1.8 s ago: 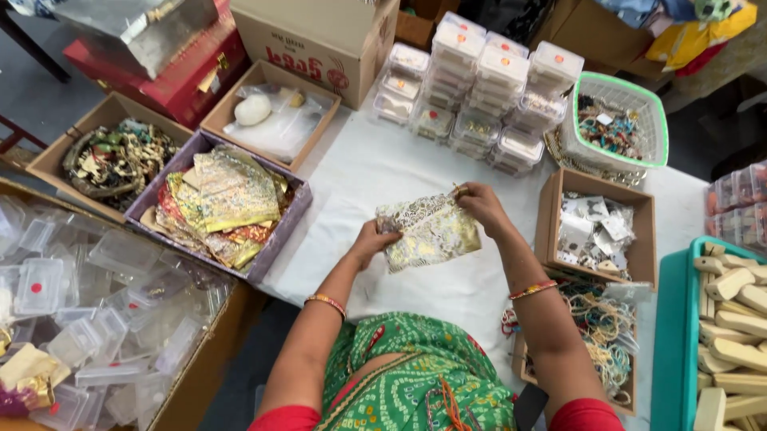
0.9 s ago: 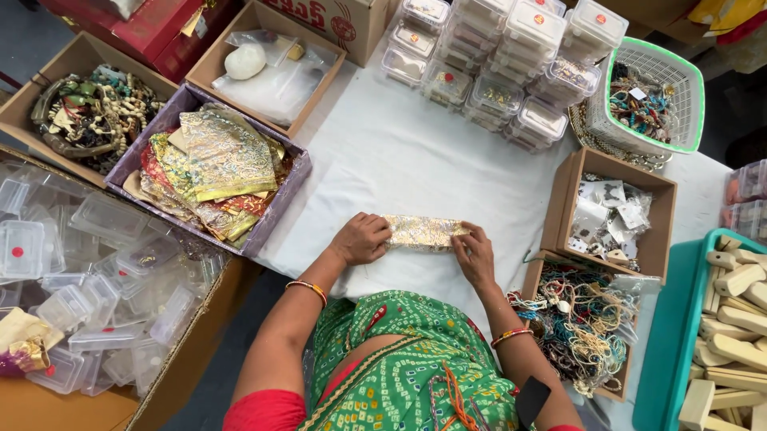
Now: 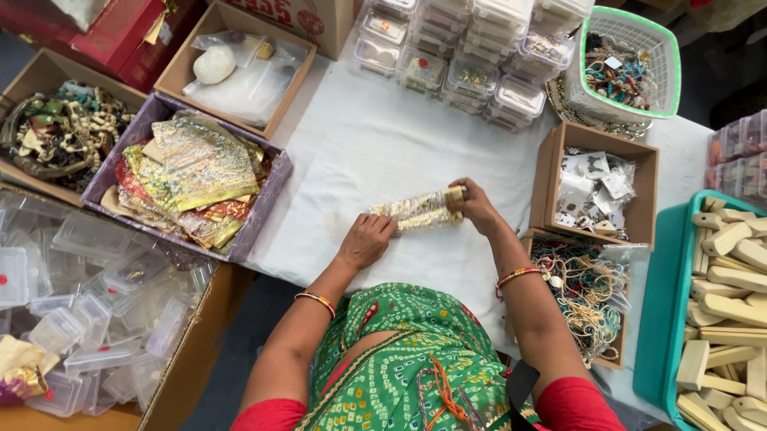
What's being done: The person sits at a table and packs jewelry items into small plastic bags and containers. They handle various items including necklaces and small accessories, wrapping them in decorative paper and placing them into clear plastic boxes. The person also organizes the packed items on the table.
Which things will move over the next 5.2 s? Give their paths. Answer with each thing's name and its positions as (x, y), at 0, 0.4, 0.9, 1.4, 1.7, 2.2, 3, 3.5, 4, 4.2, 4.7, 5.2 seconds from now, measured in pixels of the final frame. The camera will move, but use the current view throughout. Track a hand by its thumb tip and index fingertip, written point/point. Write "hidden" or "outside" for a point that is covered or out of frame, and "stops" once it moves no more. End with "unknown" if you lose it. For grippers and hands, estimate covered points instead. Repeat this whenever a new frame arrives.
gold patterned wrapping paper: (417, 210) (415, 206) (421, 205) (418, 207) (417, 209) (401, 203) (411, 205) (415, 199) (406, 221) (408, 210) (413, 209) (429, 213)
left hand: (384, 233)/(393, 222) (388, 226)/(391, 224) (394, 234)/(393, 228) (395, 232)/(394, 228) (412, 235)/(416, 212) (412, 251)/(420, 218) (421, 243)/(423, 198) (424, 242)/(429, 199) (394, 256)/(402, 231) (401, 252)/(408, 226) (394, 221)/(396, 211) (409, 226)/(410, 219)
right hand: (446, 206)/(448, 191) (447, 207)/(440, 201) (407, 222)/(407, 196) (446, 204)/(464, 197) (440, 212)/(455, 199) (425, 204)/(424, 196) (427, 209)/(442, 192) (423, 208)/(435, 207) (426, 221)/(426, 213) (417, 219)/(415, 215) (403, 231)/(405, 214) (453, 211)/(463, 205)

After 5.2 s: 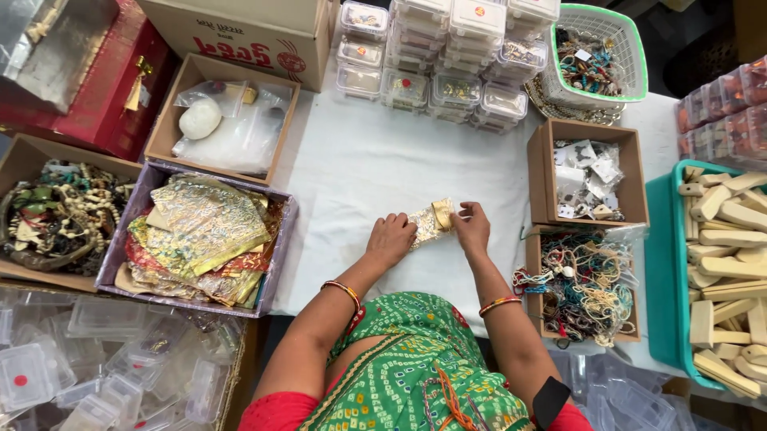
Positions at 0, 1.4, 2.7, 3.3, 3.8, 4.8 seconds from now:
gold patterned wrapping paper: (429, 221) (431, 223) (420, 223) (413, 211) (417, 219) (430, 225)
left hand: (413, 239)/(413, 232) (412, 238)/(418, 224) (409, 218)/(411, 215) (398, 208)/(406, 212) (410, 213)/(412, 199) (150, 334)/(138, 333)
right hand: (451, 215)/(460, 207) (433, 223)/(458, 218) (426, 220)/(428, 210) (416, 224)/(421, 209) (422, 220)/(424, 201) (432, 216)/(436, 208)

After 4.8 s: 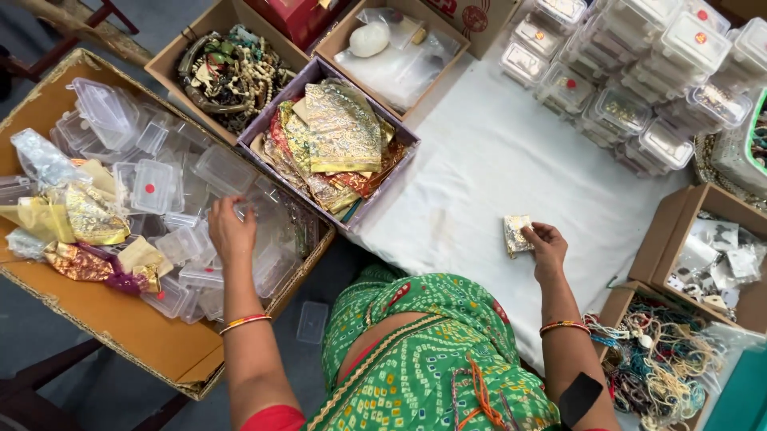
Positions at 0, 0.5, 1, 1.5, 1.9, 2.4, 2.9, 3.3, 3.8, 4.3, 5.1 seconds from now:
gold patterned wrapping paper: (518, 235) (520, 236) (521, 237) (556, 229) (514, 243) (504, 244) (506, 241) (513, 245) (515, 243) (512, 244) (580, 88)
small clear plastic box: (225, 171) (225, 171) (229, 166) (501, 216) (512, 244) (503, 241) (505, 241) (510, 245) (513, 244) (511, 244) (579, 87)
left hand: (249, 204)/(242, 198) (284, 275)/(265, 247) (252, 175)/(180, 138) (488, 242)/(482, 213) (490, 262)/(509, 220) (488, 259)/(499, 237) (491, 260)/(496, 218) (490, 263)/(503, 226) (488, 259)/(504, 228) (487, 257)/(502, 228) (495, 247)/(501, 218)
right hand: (525, 227)/(533, 222) (528, 229)/(536, 226) (531, 233)/(539, 229) (558, 232)/(571, 229) (517, 244)/(522, 238) (512, 249)/(512, 238) (514, 249)/(531, 237) (502, 266)/(511, 253) (513, 268)/(524, 253) (514, 267)/(525, 254) (573, 109)/(585, 105)

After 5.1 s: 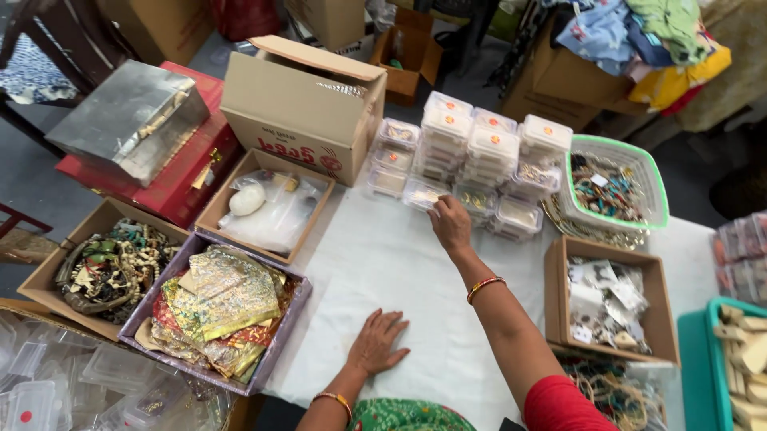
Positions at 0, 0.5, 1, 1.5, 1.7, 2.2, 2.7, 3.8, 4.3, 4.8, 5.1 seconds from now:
cream bead necklace with pendant: hidden hidden hidden hidden hidden hidden hidden (508, 358) (433, 333) (411, 311) (411, 308)
left hand: (408, 351)/(405, 321) (409, 352)/(407, 329) (397, 391)/(400, 357) (399, 339)/(392, 316) (401, 339)/(396, 317) (414, 368)/(405, 346) (413, 369)/(403, 350) (511, 370)/(502, 354) (398, 315)/(404, 312) (370, 299)/(378, 297) (384, 323)/(392, 317)
right hand: (428, 212)/(435, 207) (426, 211)/(433, 193) (431, 372)/(429, 356) (603, 387)/(608, 383) outside/(641, 416) (645, 416)/(644, 404) outside (522, 346)/(513, 334) (472, 334)/(467, 315) (416, 332)/(415, 324) (394, 329)/(396, 327)

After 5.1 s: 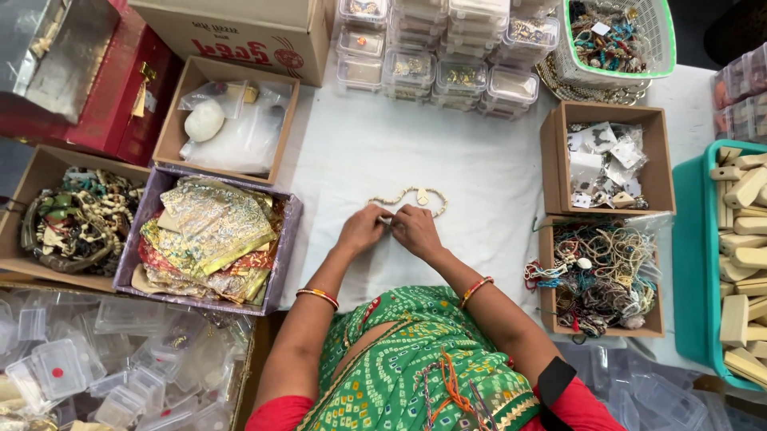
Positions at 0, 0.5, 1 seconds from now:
left hand: (382, 223)/(389, 215) (396, 216)/(393, 214) (402, 209)/(399, 214)
right hand: (393, 227)/(394, 224) (399, 218)/(400, 220) (408, 218)/(409, 213)

